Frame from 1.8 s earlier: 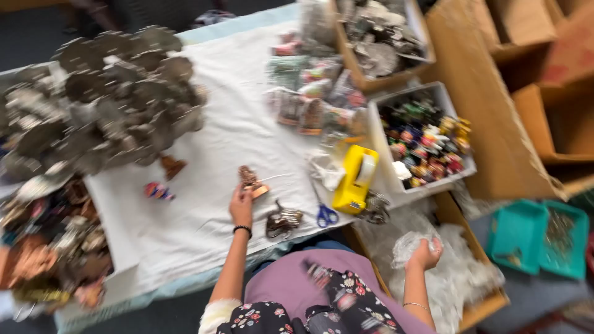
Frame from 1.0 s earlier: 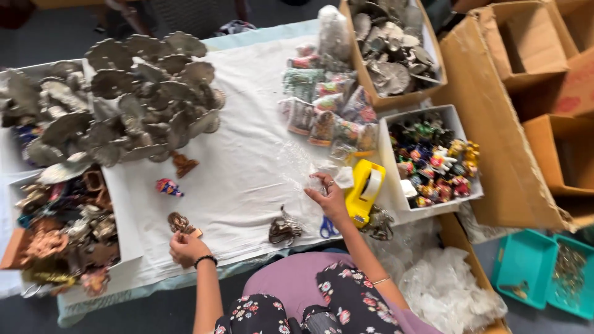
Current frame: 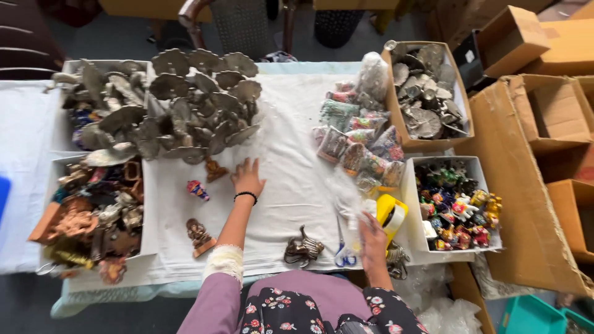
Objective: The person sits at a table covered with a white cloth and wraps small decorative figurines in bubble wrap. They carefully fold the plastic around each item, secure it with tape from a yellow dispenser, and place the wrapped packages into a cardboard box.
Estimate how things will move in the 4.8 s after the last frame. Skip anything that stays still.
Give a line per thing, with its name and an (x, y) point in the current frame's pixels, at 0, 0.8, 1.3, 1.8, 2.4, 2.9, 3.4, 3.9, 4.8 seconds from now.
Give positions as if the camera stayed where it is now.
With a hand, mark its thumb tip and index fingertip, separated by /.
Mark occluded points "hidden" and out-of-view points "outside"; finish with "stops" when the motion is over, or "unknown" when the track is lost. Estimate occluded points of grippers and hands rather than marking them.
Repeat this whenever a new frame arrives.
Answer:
clear bubble wrap sheet: (247, 153) (271, 163) (269, 169) (254, 165) (262, 168) (253, 178) (256, 199) (289, 197) (271, 179)
small crumpled bubble wrap piece: (348, 199) (451, 262) (436, 216) (438, 218) (434, 222) stops
left hand: (264, 180)/(255, 158) (270, 206)/(272, 196) (272, 209)/(274, 199) (280, 206)/(276, 196) (284, 209)/(279, 190) (270, 211)/(275, 203) (289, 208)/(287, 203) (263, 212)/(259, 207) (247, 199)/(241, 189)
right hand: (362, 222)/(365, 211) (439, 263)/(452, 275) (406, 233)/(430, 236) (426, 242)/(432, 237) (296, 180)/(295, 180) (290, 168)/(293, 155) (289, 214)/(278, 193) (315, 185)/(316, 180) (304, 177)/(300, 168)

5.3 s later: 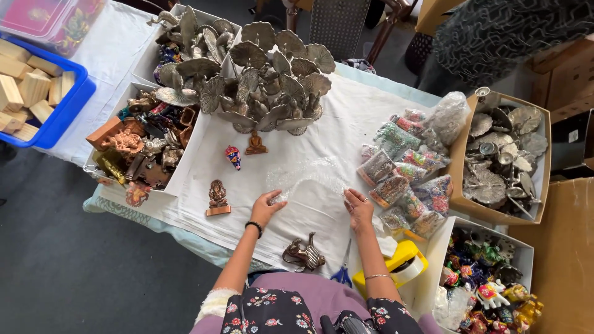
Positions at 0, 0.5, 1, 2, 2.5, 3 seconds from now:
copper deity figurine: (217, 198) (217, 198) (217, 198) (217, 198) (233, 187) (317, 190)
clear bubble wrap sheet: (309, 179) (307, 197) (304, 199) stops
left hand: (284, 202)/(280, 190) (278, 218)/(273, 194) (276, 222)/(279, 185) (260, 210)/(250, 191) (223, 195)/(226, 189) (313, 203)/(312, 194)
right hand: (348, 191)/(349, 189) (350, 211)/(341, 197) (357, 219)/(327, 195) (349, 222)/(325, 190) stops

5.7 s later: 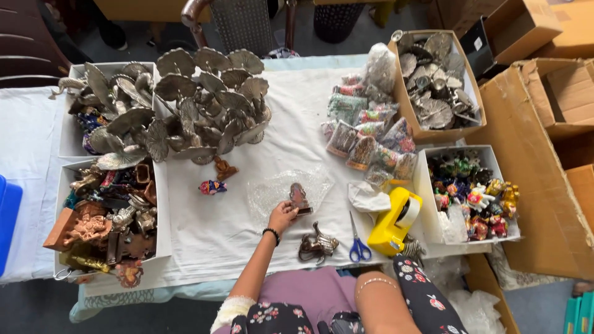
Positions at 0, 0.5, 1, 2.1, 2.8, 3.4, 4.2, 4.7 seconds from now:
clear bubble wrap sheet: (288, 192) (288, 192) (288, 192) (295, 196) (276, 190) (303, 182) (292, 191) (290, 193)
left hand: (298, 208)/(295, 202) (297, 209)/(294, 203) (295, 213)/(292, 206) (292, 202)/(292, 195) (296, 204)/(274, 191) (291, 208)/(298, 199) (293, 236)/(298, 218) (295, 234)/(304, 232)

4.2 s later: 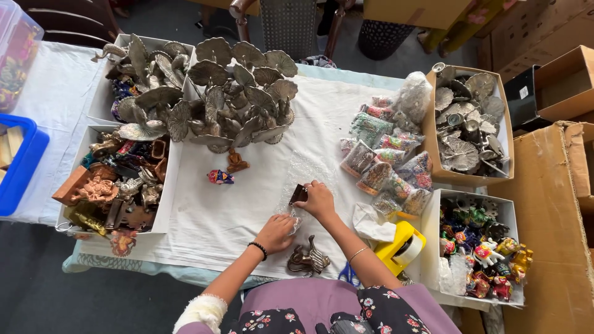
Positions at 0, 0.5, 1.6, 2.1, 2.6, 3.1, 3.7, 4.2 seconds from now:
left hand: (290, 237)/(299, 221) (292, 236)/(302, 237) (290, 240)/(301, 239) (290, 238)/(303, 238) (286, 216)/(305, 210) (289, 190)/(289, 186) (301, 226)/(300, 224) (295, 240)/(314, 230)
right hand: (295, 205)/(306, 187) (302, 193)/(303, 191) (300, 218)/(300, 194) (311, 210)/(298, 199) (315, 220)/(316, 213) (319, 219)/(322, 205) (324, 212)/(321, 216) (305, 214)/(306, 193)

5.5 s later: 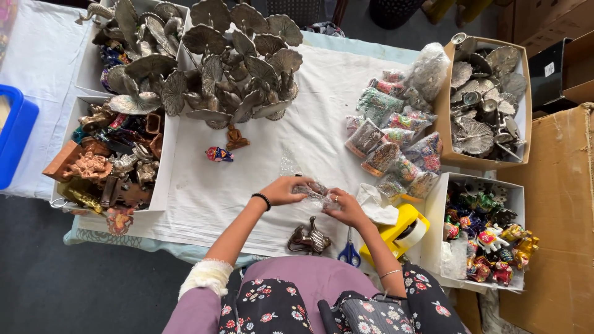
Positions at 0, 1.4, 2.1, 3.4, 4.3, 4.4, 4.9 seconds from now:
copper deity figurine: (313, 190) (309, 188) (308, 183) (299, 184) (301, 188) stops
clear bubble wrap sheet: (306, 184) (307, 173) (304, 169) (303, 162) (306, 167) stops
left hand: (301, 200)/(314, 185) (290, 177)/(287, 175) (276, 177)/(272, 177) (294, 183)/(298, 169) (296, 166)/(297, 165) (299, 170)/(300, 169) (300, 191)/(300, 182)
right hand: (324, 213)/(327, 206) (329, 192)/(337, 200) (324, 172)/(331, 174) (296, 197)/(301, 169) (297, 200)/(302, 175) (297, 200)/(302, 174) (309, 202)/(313, 176)

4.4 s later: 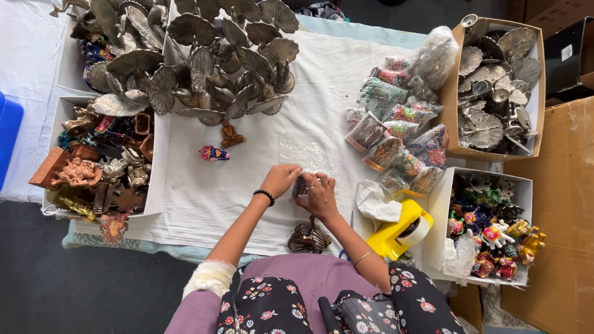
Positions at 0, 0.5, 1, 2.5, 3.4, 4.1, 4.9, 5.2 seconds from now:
copper deity figurine: (301, 186) (305, 188) (309, 195) (308, 186) (314, 191) (302, 192) (313, 187) (317, 193)
clear bubble wrap sheet: (303, 162) (305, 165) (308, 171) (305, 175) (311, 190) (297, 194) (306, 184) (315, 191)
left hand: (298, 169)/(299, 167) (300, 191)/(300, 181) (300, 200)/(304, 184) (286, 155)/(280, 153) (306, 204)/(305, 167) (287, 217)/(294, 214) (301, 201)/(306, 197) (305, 177)/(315, 166)
right hand: (296, 200)/(301, 173) (309, 202)/(313, 176) (322, 198)/(317, 192) (328, 173)/(331, 160) (331, 211)/(318, 210) (312, 195)/(316, 188) (326, 207)/(326, 194) (338, 200)/(334, 190)

